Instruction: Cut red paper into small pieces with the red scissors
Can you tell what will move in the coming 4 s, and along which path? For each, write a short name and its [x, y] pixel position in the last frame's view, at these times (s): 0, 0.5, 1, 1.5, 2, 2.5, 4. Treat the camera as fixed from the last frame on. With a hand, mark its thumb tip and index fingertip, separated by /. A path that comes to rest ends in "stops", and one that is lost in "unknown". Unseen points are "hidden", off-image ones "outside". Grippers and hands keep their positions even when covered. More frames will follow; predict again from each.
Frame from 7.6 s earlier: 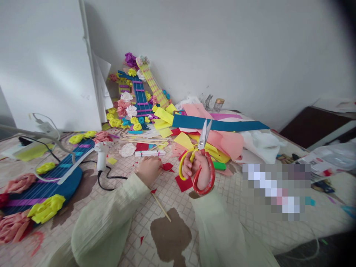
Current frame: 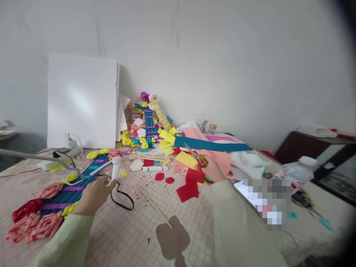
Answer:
scissors with red and yellow handles: [198, 158] [187, 162] [179, 164] stops
red paper rectangle: [149, 162] [149, 162] [149, 162] [149, 162] [146, 163] hidden [171, 188]
left hand: [115, 181]/[111, 185] [120, 208]/[122, 204] [128, 218]/[134, 216] [131, 218]/[137, 219] [132, 217]/[138, 220] [138, 210]/[143, 214] [172, 186]/[172, 187]
right hand: [198, 166]/[198, 160] [190, 161]/[187, 157] [186, 169]/[179, 162] [153, 167]/[152, 164] [149, 166]/[148, 166] unknown

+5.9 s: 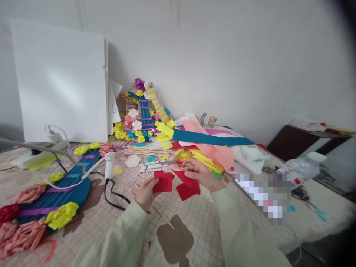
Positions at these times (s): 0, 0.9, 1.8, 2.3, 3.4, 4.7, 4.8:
right hand: [184, 174]/[183, 167] [171, 177]/[172, 172] [171, 178]/[170, 177] [170, 179]/[171, 178] [170, 182]/[171, 183] stops

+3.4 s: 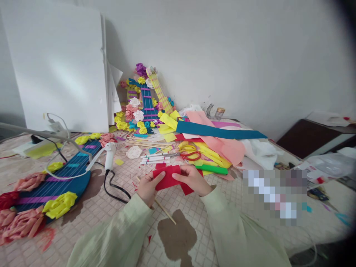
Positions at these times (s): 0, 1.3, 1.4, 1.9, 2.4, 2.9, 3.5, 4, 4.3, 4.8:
left hand: [168, 172]/[166, 171] [165, 172]/[165, 170] [164, 171]/[165, 170] [157, 167]/[163, 162] [156, 166]/[162, 164] [157, 167]/[162, 165] [157, 169]/[161, 163] [157, 168]/[162, 163] [164, 171]/[165, 168] [167, 173]/[167, 170]
right hand: [172, 175]/[173, 177] [171, 175]/[174, 177] [171, 175]/[173, 177] [175, 171]/[173, 170] [175, 171]/[173, 170] [174, 171]/[172, 168] [173, 172]/[172, 170] [173, 172]/[171, 169] [172, 173]/[171, 170] [174, 170]/[175, 167]

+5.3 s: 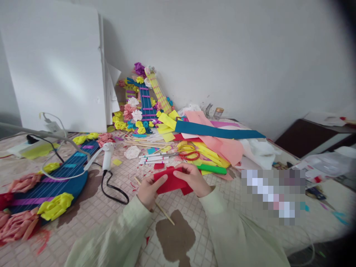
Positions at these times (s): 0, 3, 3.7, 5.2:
scissors with red and yellow handles: [185, 153] [187, 144] [181, 163] [197, 152]
red paper rectangle: [170, 179] [159, 171] [144, 162] [160, 175]
left hand: [169, 176]/[169, 174] [158, 167]/[158, 165] [139, 159]/[141, 156] [162, 170]/[161, 170]
right hand: [173, 172]/[174, 172] [191, 152]/[186, 143] [171, 167]/[171, 158] [202, 158]/[201, 152]

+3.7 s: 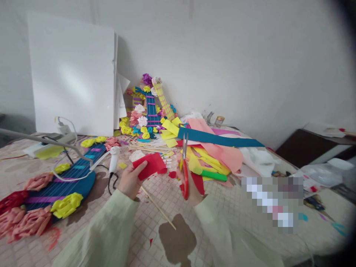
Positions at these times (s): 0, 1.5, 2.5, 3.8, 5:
scissors with red and yellow handles: [184, 168] [198, 158] [203, 164] stops
red paper rectangle: [150, 165] [163, 179] [165, 179] [167, 179] [168, 180]
left hand: [145, 163]/[147, 160] [165, 174]/[164, 173] [165, 175]/[165, 175] [167, 178]/[168, 176] [173, 183]/[171, 181]
right hand: [175, 171]/[174, 162] [203, 163]/[201, 158] [173, 175]/[177, 179] [176, 175]/[175, 173] [173, 180]/[175, 175]

